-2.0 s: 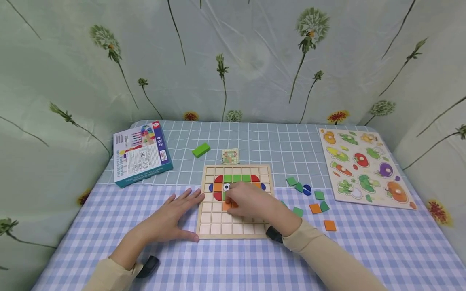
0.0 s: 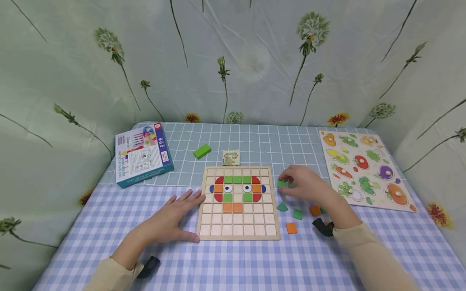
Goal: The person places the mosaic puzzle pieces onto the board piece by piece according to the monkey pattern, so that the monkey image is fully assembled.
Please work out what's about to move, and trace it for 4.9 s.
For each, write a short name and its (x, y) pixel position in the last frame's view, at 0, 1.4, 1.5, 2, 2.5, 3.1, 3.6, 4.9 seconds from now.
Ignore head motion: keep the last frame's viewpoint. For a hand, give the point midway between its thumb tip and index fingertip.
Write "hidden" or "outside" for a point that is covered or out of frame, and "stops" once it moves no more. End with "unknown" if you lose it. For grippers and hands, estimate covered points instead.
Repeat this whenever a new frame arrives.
green square tile: (282, 184) (228, 218) stops
green square tile: (298, 214) (298, 214) (298, 214) (298, 214) (298, 214) (298, 214) (298, 213) (241, 208)
right hand: (279, 187) (224, 222) (224, 222) (224, 222) (262, 209) (295, 216) (295, 219) (239, 212)

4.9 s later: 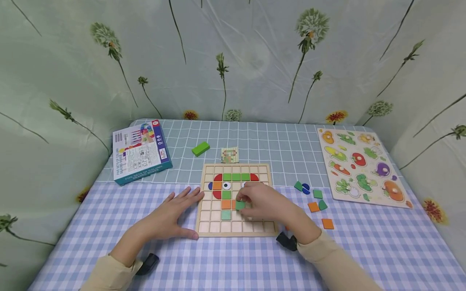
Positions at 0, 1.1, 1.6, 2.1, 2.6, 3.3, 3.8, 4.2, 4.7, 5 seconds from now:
green square tile: (240, 205) (215, 215) stops
orange square tile: (313, 207) (313, 207) (313, 207) (313, 207) (313, 207) (313, 207) (313, 207) (305, 205) (265, 206) (246, 212)
right hand: (238, 209) (213, 220) (212, 220) (217, 208) (262, 189) (311, 202) (312, 212) (302, 210) (263, 211) (244, 216)

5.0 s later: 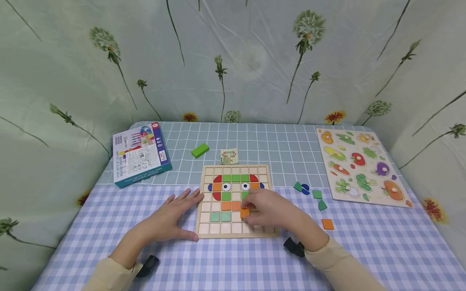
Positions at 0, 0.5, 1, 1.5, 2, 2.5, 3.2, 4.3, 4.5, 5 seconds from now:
orange square tile: (245, 213) (237, 216) stops
green square tile: (317, 194) (317, 194) (317, 194) (317, 194) (317, 194) (317, 193) (317, 193) (268, 204) (249, 213) (227, 225)
right hand: (243, 217) (234, 219) (232, 221) (233, 220) (241, 210) (295, 194) (314, 197) (266, 208) (247, 217) (225, 229)

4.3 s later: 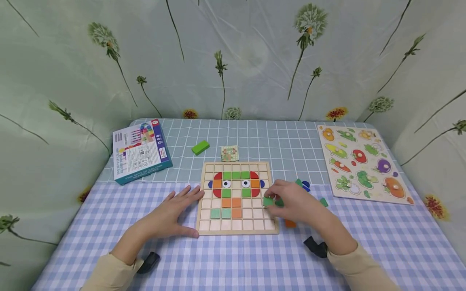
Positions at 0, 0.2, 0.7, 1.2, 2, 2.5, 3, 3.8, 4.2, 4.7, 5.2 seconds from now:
green square tile: (269, 201) (250, 210) (228, 223) stops
orange square tile: (290, 223) (290, 223) (290, 223) (290, 223) (290, 222) (290, 222) (291, 221) (250, 222) (239, 224) stops
right hand: (266, 206) (248, 215) (226, 226) (224, 228) (256, 221) (284, 227) (288, 227) (248, 225) (237, 228) stops

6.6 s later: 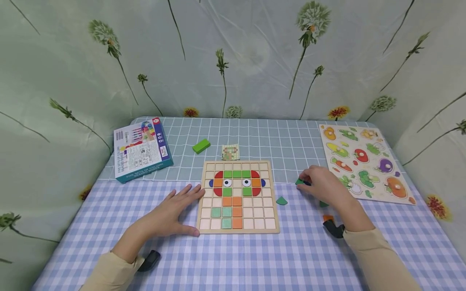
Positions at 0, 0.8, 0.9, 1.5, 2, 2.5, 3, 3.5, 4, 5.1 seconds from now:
green quarter-circle tile: (299, 182) (297, 182) (294, 183) (265, 205) (252, 212) (248, 212) stops
orange square tile: (328, 217) (328, 217) (328, 217) (328, 217) (328, 217) (328, 217) (328, 217) (328, 219) (329, 220) (301, 214)
right hand: (297, 186) (294, 186) (291, 187) (262, 207) (250, 215) (245, 215) (246, 213) (292, 214) (323, 223) (297, 221)

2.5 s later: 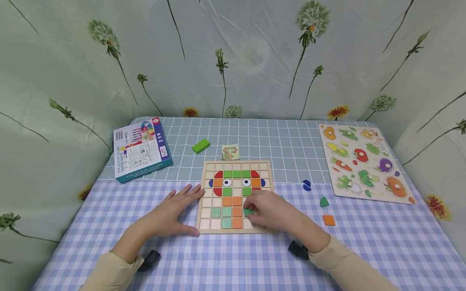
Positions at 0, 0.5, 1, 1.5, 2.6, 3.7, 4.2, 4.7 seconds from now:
orange square tile: (328, 220) (328, 220) (329, 220) (329, 220) (301, 214) (225, 220) (217, 222) (215, 222)
right hand: (245, 215) (246, 213) (292, 214) (323, 223) (297, 220) (222, 225) (213, 225) (212, 227)

